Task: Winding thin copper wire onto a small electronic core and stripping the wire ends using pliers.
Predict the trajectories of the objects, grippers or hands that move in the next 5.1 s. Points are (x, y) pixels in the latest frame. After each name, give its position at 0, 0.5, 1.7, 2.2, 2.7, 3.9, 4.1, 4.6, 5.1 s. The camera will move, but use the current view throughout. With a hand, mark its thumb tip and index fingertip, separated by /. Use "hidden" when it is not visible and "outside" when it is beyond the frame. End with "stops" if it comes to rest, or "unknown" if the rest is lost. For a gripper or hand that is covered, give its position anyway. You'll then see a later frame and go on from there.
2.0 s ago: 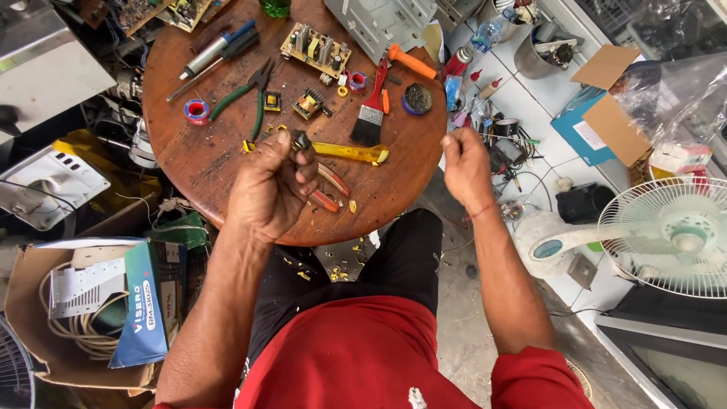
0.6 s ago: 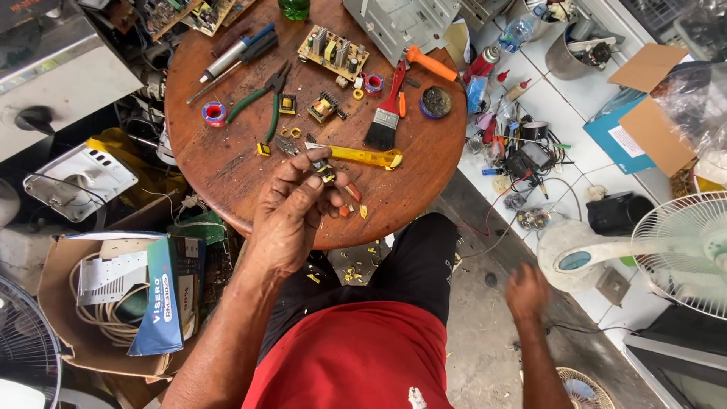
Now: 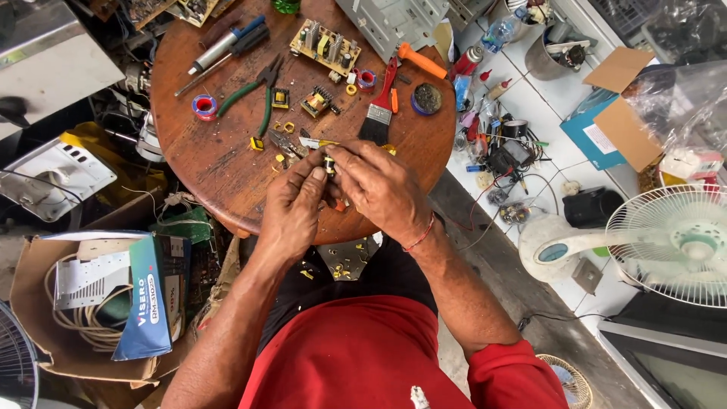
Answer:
small black and yellow coil core: (329, 166) (335, 156) (333, 171) (332, 171) (339, 173) (324, 164) (325, 169) (280, 164) (264, 177)
left hand: (326, 172)/(335, 151) (329, 164)/(335, 143) (338, 184)/(339, 160) (323, 178)/(335, 159) (340, 179)/(346, 165) (315, 167)/(322, 149) (318, 175)/(320, 154) (294, 173)/(285, 155) (289, 173)/(281, 159)
right hand: (341, 166)/(327, 145) (350, 158)/(335, 142) (348, 172)/(348, 170) (355, 173)/(353, 173) (359, 176)/(361, 177) (498, 300)/(496, 294) (467, 247)/(468, 237) (380, 252)/(368, 244) (392, 244)/(357, 232)

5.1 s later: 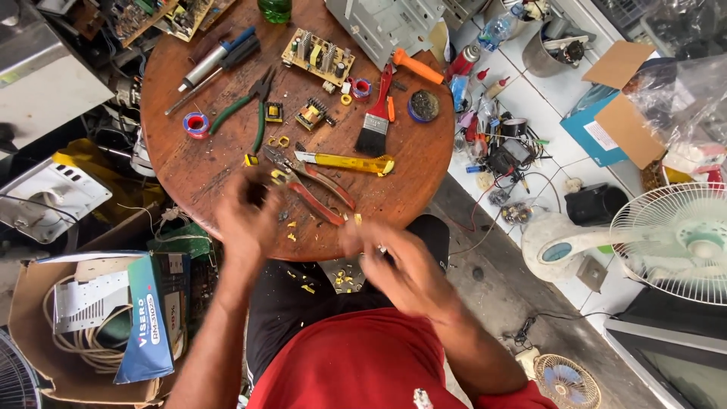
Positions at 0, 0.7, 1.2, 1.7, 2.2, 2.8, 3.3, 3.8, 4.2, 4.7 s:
small black and yellow coil core: (257, 193) (387, 221) (367, 202) (383, 201) (387, 186) (391, 189) (389, 191) (387, 195) (384, 203) (383, 201)
white cigarette: hidden hidden hidden (244, 316) (174, 336) (185, 332) (189, 330) stops
left hand: (283, 188)/(273, 173) (324, 345)/(316, 342) unknown
right hand: (390, 267)/(354, 251) (390, 232)/(383, 204) (369, 217)/(376, 180) (382, 215)/(396, 192) (396, 195)/(395, 177) (402, 194)/(393, 173) (393, 200)/(395, 179) (391, 202)/(388, 186) (393, 203)/(381, 192) (391, 202)/(376, 192)

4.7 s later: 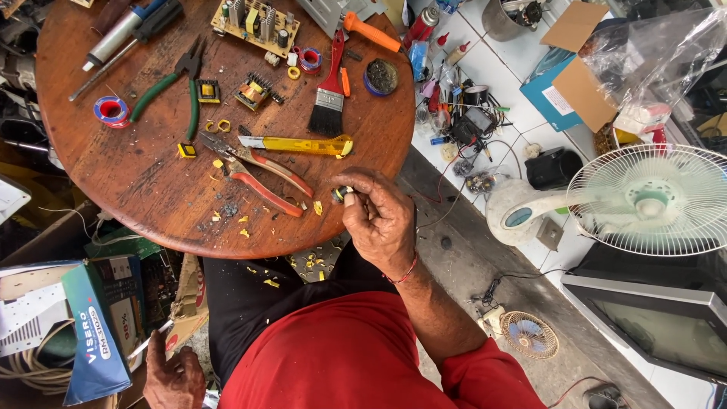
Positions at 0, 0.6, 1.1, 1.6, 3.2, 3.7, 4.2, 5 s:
left hand: (183, 348)/(152, 330) (187, 347)/(155, 328) (188, 348)/(155, 328) (189, 346)/(156, 329) (461, 370)/(487, 362) unknown
right hand: (352, 193)/(334, 184) (361, 190)/(338, 177) (365, 194)/(348, 176) (350, 199)/(342, 182) (308, 159)/(298, 144) (608, 325)/(574, 289) unknown

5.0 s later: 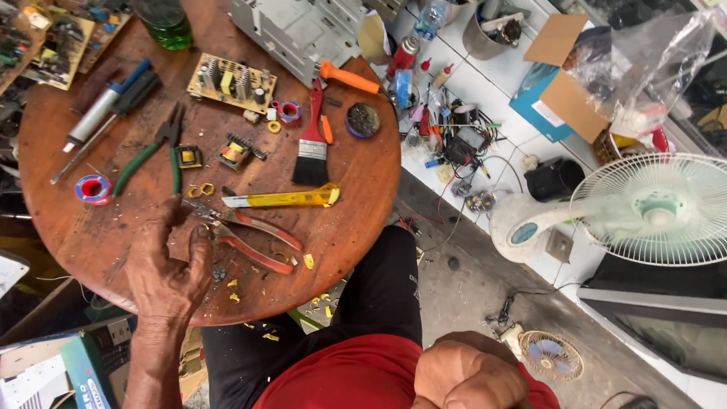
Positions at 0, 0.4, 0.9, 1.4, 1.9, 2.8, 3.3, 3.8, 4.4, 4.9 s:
yellow utility knife: (282, 199) (282, 199) (282, 199) (282, 199) (282, 199) (282, 199) (298, 207) (379, 175) (259, 213) (259, 213)
red-handled paintbrush: (312, 140) (312, 140) (312, 140) (312, 140) (312, 140) (312, 140) (312, 140) (312, 140) (310, 136) (367, 160)
white cigarette: hidden (353, 215) (370, 143) (378, 144) (375, 145) (384, 148) (390, 150) stops
left hand: (197, 231)/(177, 198) (153, 278)/(133, 255) (163, 328)/(138, 300) (145, 339)/(130, 312) (162, 336)/(143, 309) (165, 334)/(145, 309) (164, 339)/(142, 311) (176, 331)/(153, 304) (185, 337)/(168, 307) (151, 362)/(126, 335)
right hand: outside (368, 228)/(373, 225) (383, 151)/(383, 145) (416, 135)/(413, 129) (388, 148)/(383, 141) (359, 173)/(360, 153) (334, 237)/(334, 206) (368, 201)/(385, 194) (292, 161)/(329, 133) (359, 181)/(372, 174)

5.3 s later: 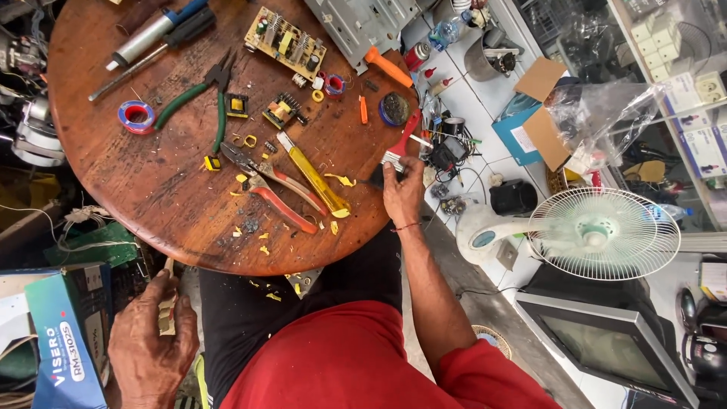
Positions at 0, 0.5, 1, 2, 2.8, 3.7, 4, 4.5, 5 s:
orange-handled pliers: (268, 183) (268, 183) (268, 183) (268, 183) (260, 177) (313, 235) (324, 233) (333, 250) (313, 273)
small yellow-taped transformer: (236, 106) (236, 106) (236, 106) (266, 163) (208, 221) (225, 240) (248, 243) (271, 253) (248, 256)
left hand: (182, 301)/(167, 272) (180, 302)/(167, 275) (213, 286)/(198, 255) (249, 238)/(224, 197) (209, 241)/(196, 213) (223, 252)/(223, 217) (254, 259)/(252, 218) (273, 261)/(270, 220) (188, 263)/(251, 229)
right hand: (387, 165)/(401, 162) (384, 166)/(394, 154) (360, 173)/(358, 163) (266, 176)/(270, 122) (270, 209)/(277, 168) (338, 251)/(316, 203) (340, 241)/(335, 201) (354, 265)/(344, 216) (335, 278)/(336, 241)

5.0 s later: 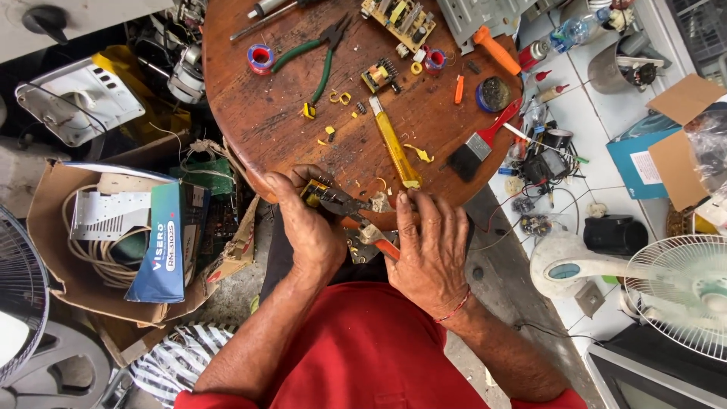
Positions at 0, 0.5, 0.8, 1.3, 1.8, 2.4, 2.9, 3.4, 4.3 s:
orange-handled pliers: (370, 220) (365, 226) (390, 239) (361, 285) (384, 294) (396, 225) (386, 202) (381, 219) (390, 192)
small yellow-taped transformer: (317, 193) (324, 194) (313, 189) (317, 159) (285, 166) (318, 174) (331, 182) (343, 188) (330, 167)
left hand: (268, 180)/(325, 171) (283, 171)/(338, 180) (268, 169)/(322, 173) (329, 150)/(329, 148) (269, 143)/(292, 146) (286, 161)/(330, 164) (301, 165)/(347, 172) (312, 177)/(338, 194) (306, 155)/(340, 170)
right hand: (390, 237)/(399, 193) (383, 262)/(386, 199) (380, 277)/(377, 220) (366, 342)/(364, 277) (402, 342)/(361, 278) (391, 245)/(404, 191) (402, 240)/(411, 179) (394, 257)/(387, 194) (395, 233)/(391, 164)

